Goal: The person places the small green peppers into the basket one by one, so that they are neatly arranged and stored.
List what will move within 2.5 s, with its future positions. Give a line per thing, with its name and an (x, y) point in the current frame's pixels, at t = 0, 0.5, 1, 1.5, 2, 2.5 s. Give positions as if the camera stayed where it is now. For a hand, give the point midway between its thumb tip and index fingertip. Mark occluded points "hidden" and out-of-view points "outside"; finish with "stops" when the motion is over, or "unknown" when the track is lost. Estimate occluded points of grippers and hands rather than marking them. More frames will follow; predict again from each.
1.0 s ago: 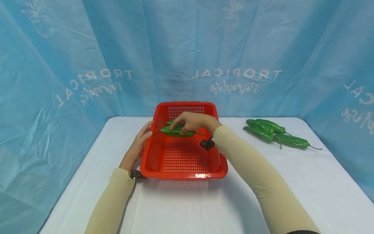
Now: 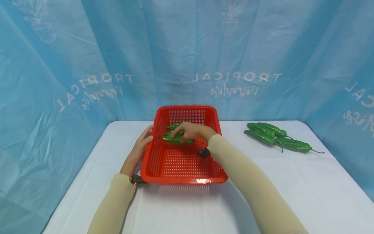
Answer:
right hand: (177, 140) (177, 140) (177, 142) (179, 143) (177, 139) (190, 120)

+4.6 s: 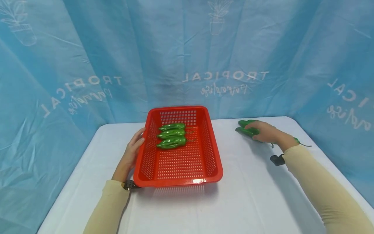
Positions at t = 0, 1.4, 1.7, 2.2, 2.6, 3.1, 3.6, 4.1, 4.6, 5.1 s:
green pepper: (251, 134) (250, 134) (250, 133) (250, 127) (250, 122) (240, 114) (228, 111) (217, 113) (200, 119) (179, 136)
right hand: (250, 133) (249, 135) (249, 134) (248, 129) (249, 124) (239, 117) (228, 112) (216, 114) (200, 121) (176, 139)

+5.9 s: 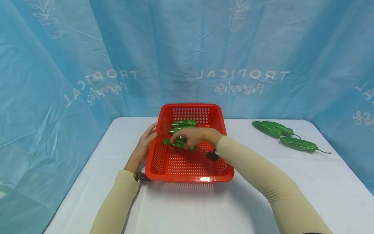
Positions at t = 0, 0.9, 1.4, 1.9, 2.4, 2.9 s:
right hand: (179, 147) (181, 149) (182, 147) (179, 147) (184, 139) (212, 125)

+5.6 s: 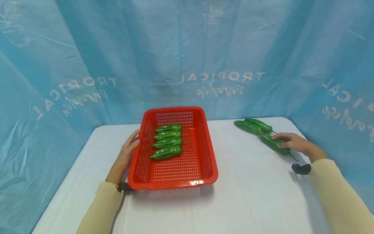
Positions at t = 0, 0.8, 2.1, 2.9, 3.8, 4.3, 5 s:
green pepper: (275, 144) (276, 143) (236, 129) (211, 122) (180, 133) (174, 142) (167, 153)
right hand: (275, 143) (275, 143) (238, 130) (213, 123) (181, 133) (173, 145) (169, 154)

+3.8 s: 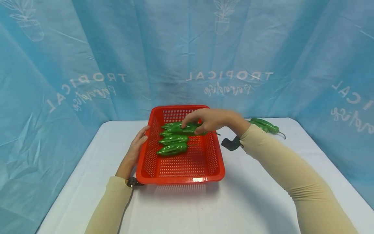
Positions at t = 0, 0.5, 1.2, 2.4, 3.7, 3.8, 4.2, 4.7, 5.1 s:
green pepper: (188, 130) (182, 139) (174, 150) (174, 153) (173, 159) stops
right hand: (190, 131) (181, 142) (177, 151) (175, 155) (174, 160) (174, 159) (174, 152) (197, 128) (216, 118)

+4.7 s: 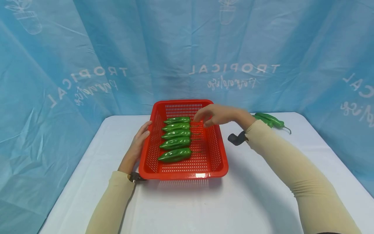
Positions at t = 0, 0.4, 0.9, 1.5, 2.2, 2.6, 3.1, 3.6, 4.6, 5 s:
green pepper: (262, 121) (262, 121) (262, 121) (262, 121) (258, 121) (254, 124) (255, 124) (256, 125) (246, 115) (241, 111)
right hand: (200, 124) (220, 114) (233, 109) (252, 112) (256, 122) (253, 125) (255, 126) (255, 127) (246, 118) (241, 115)

